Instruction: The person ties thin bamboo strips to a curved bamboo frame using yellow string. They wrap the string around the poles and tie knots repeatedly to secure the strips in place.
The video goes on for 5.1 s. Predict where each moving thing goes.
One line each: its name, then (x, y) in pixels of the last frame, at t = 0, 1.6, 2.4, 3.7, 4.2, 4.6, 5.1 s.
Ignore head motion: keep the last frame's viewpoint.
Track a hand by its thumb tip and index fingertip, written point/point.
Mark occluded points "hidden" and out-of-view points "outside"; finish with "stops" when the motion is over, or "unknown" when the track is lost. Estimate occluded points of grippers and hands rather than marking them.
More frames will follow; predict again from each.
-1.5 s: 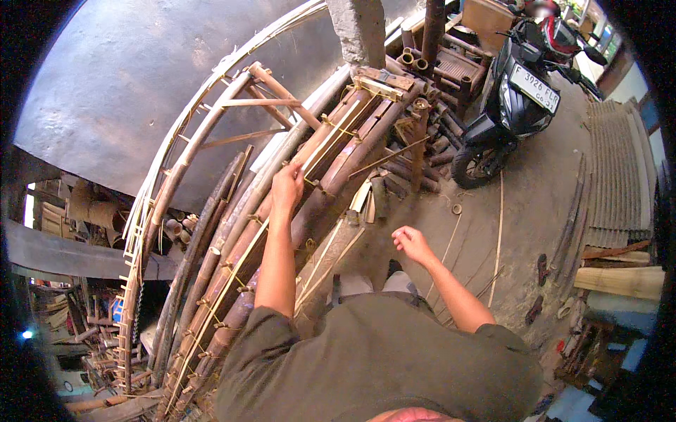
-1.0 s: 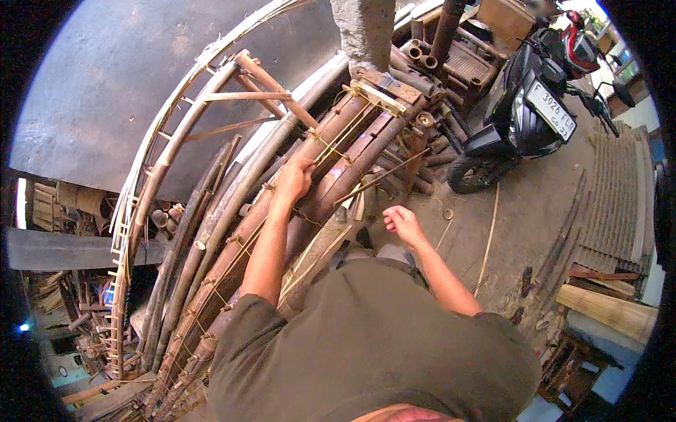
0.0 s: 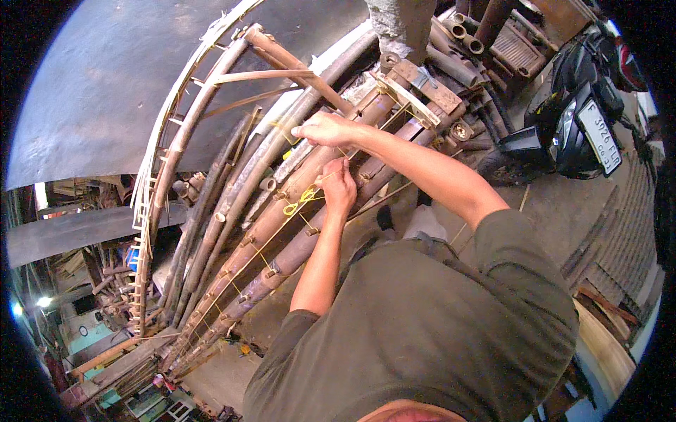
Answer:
yellow string bundle: (301, 200) (375, 136) (350, 152) (350, 152) (350, 152) (350, 152) hidden
yellow string bundle: hidden hidden (310, 214) (344, 229) (302, 206) stops
yellow string bundle: hidden hidden hidden hidden (247, 235) (198, 240) (257, 249)
left hand: (346, 164)/(346, 162) (397, 117)/(397, 119) (272, 146)/(268, 139) (273, 160)/(272, 158) (272, 243)/(266, 232) (264, 238)/(267, 231) (228, 194)/(232, 191)
right hand: (304, 148)/(324, 152) (435, 152)/(453, 156) (380, 219)/(366, 227) (446, 241)/(438, 247) (255, 261)/(255, 264) (221, 258)/(238, 256) (282, 289)/(289, 287)

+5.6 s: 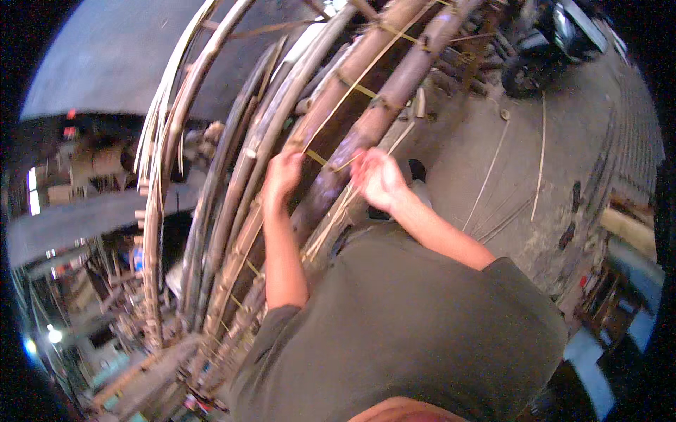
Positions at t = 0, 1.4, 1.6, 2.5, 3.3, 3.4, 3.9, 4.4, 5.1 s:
yellow string bundle: hidden (280, 212) (279, 220) (273, 223) (266, 231) (266, 231) hidden hidden hidden
yellow string bundle: hidden hidden hidden hidden (246, 278) (246, 285) (243, 315) (243, 276) (245, 276)
left hand: (292, 153)/(290, 146) (253, 162)/(256, 161) (269, 212)/(262, 204) (237, 173)/(244, 173) (233, 258)/(232, 250) (256, 256)/(249, 248) (249, 255)/(252, 250) (219, 219)/(221, 216) (238, 287)/(236, 282)
right hand: (361, 157)/(354, 159) (319, 247)/(314, 246) (315, 206)/(307, 211) (302, 266)/(317, 261) (288, 267)/(279, 272) (258, 269)/(253, 272) (231, 301)/(248, 296) (284, 301)/(287, 297) (258, 303)/(254, 303)

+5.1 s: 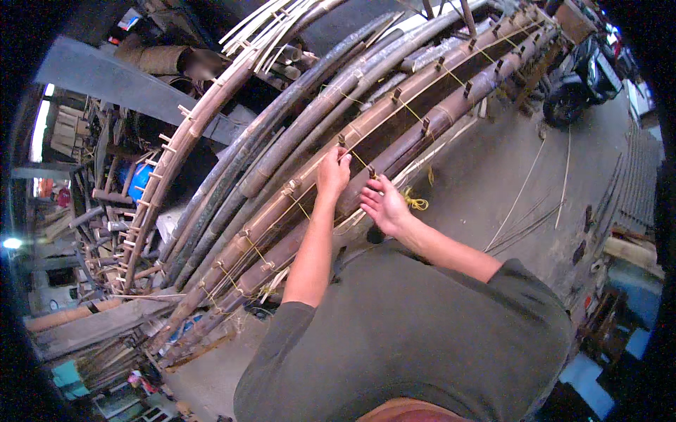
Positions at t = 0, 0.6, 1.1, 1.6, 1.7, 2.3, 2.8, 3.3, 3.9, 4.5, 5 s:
yellow string bundle: (359, 160) (310, 203) (351, 155) (362, 151) (362, 151) (362, 151) (362, 151) hidden hidden hidden hidden
yellow string bundle: hidden hidden hidden (310, 207) (309, 208) (252, 176) (300, 209) (306, 204) (306, 204) (306, 204) hidden
yellow string bundle: hidden hidden hidden hidden hidden hidden hidden (268, 244) (223, 262) (259, 250) (252, 253)
left hand: (348, 157)/(343, 153) (345, 150)/(342, 149) (322, 103)/(323, 107) (275, 179)/(278, 176) (294, 202)/(295, 198) (296, 197)/(295, 195) (268, 158)/(274, 159) (245, 224)/(245, 221) (256, 239)/(259, 235) (242, 195)/(241, 194) (241, 269)/(240, 261)
right hand: (383, 173)/(367, 179) (324, 129)/(333, 148) (428, 175)/(427, 188) (375, 236)/(366, 243) (343, 232)/(332, 240) (264, 196)/(279, 200) (313, 254)/(316, 252) (293, 272)/(286, 278) (220, 243)/(234, 248) (287, 279)/(284, 274) (230, 280)/(227, 283)

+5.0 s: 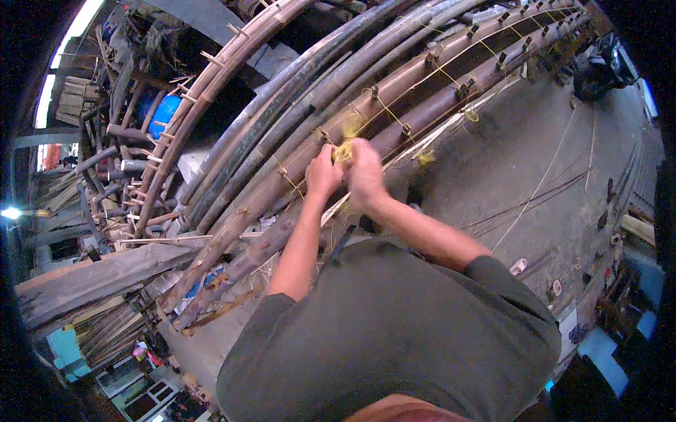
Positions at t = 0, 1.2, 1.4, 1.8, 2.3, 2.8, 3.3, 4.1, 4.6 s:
yellow string bundle: (342, 152) (335, 155) (339, 154) (339, 154) (339, 154) (339, 154) (371, 187) (358, 206) (368, 194)
yellow string bundle: (292, 181) (292, 181) (292, 181) (297, 188) (235, 207) (298, 198) stops
left hand: (339, 157)/(336, 150) (308, 111)/(308, 113) (295, 126)/(291, 126) (312, 188)/(310, 185) (301, 189)/(305, 187) (267, 148)/(277, 145) (293, 150)/(296, 148) (354, 201)/(361, 201) (374, 178)/(381, 177)
right hand: (352, 147)/(344, 154) (348, 204)/(357, 200) (337, 209)/(346, 199) (335, 189)/(330, 199) (267, 160)/(284, 156) (314, 235)/(328, 238) (375, 196)/(383, 186) (357, 206)/(363, 200) (371, 202)/(378, 202)

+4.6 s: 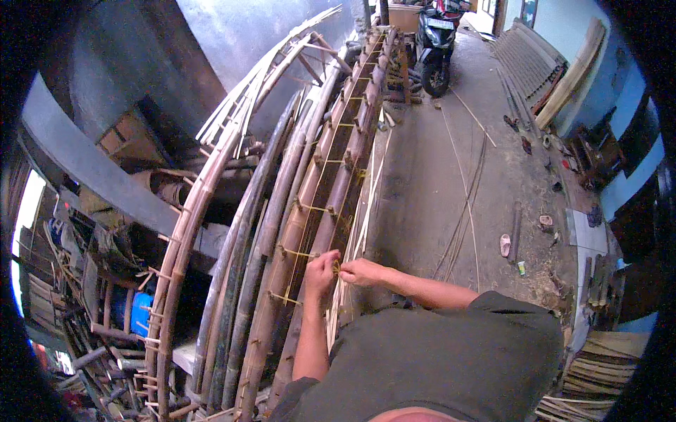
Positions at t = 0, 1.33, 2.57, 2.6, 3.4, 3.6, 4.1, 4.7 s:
yellow string bundle: (337, 268) (373, 263) (326, 267) (327, 266) (342, 331) (319, 356) (331, 317) (393, 264)
left hand: (333, 256)/(338, 253) (347, 271)/(347, 271) (321, 278)/(322, 275) (324, 278)/(324, 274) (333, 339)/(319, 333) (310, 361)/(302, 358) (322, 325)/(317, 319) (306, 316)/(302, 312)
right hand: (344, 275)/(349, 274) (376, 275)/(375, 277) (396, 296)/(396, 294) (391, 287)/(390, 285) (338, 314)/(336, 321) (336, 295)/(341, 298) (370, 259)/(366, 264) (401, 256)/(405, 260)

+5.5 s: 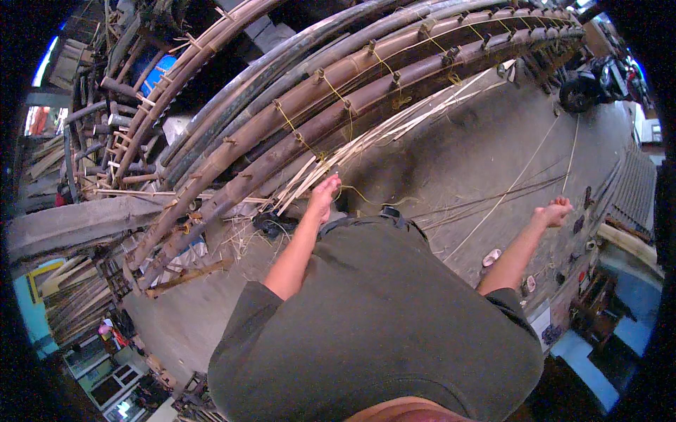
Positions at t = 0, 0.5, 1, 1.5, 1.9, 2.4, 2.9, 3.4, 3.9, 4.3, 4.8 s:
long thin bamboo strip: hidden hidden hidden hidden hidden (474, 198) (474, 198) (502, 193) (560, 188) (609, 147) (527, 26)
left hand: (336, 182)/(339, 178) (332, 179)/(336, 171) (196, 234)/(193, 223) (189, 223)/(185, 226) (230, 203)/(229, 208) (404, 129)/(399, 132) (451, 155)/(449, 150) (470, 165)/(471, 154) (474, 165)/(464, 152) (539, 133)/(534, 123) (468, 40)/(459, 51)
right hand: (566, 203)/(563, 199) (338, 173)/(339, 170) (261, 212)/(264, 208) (326, 194)/(329, 190) (399, 184)/(401, 182) (453, 202)/(449, 208) (481, 205)/(477, 210) (470, 201)/(469, 204) (526, 207)/(521, 208) (580, 146)/(581, 144) (504, 34)/(497, 33)

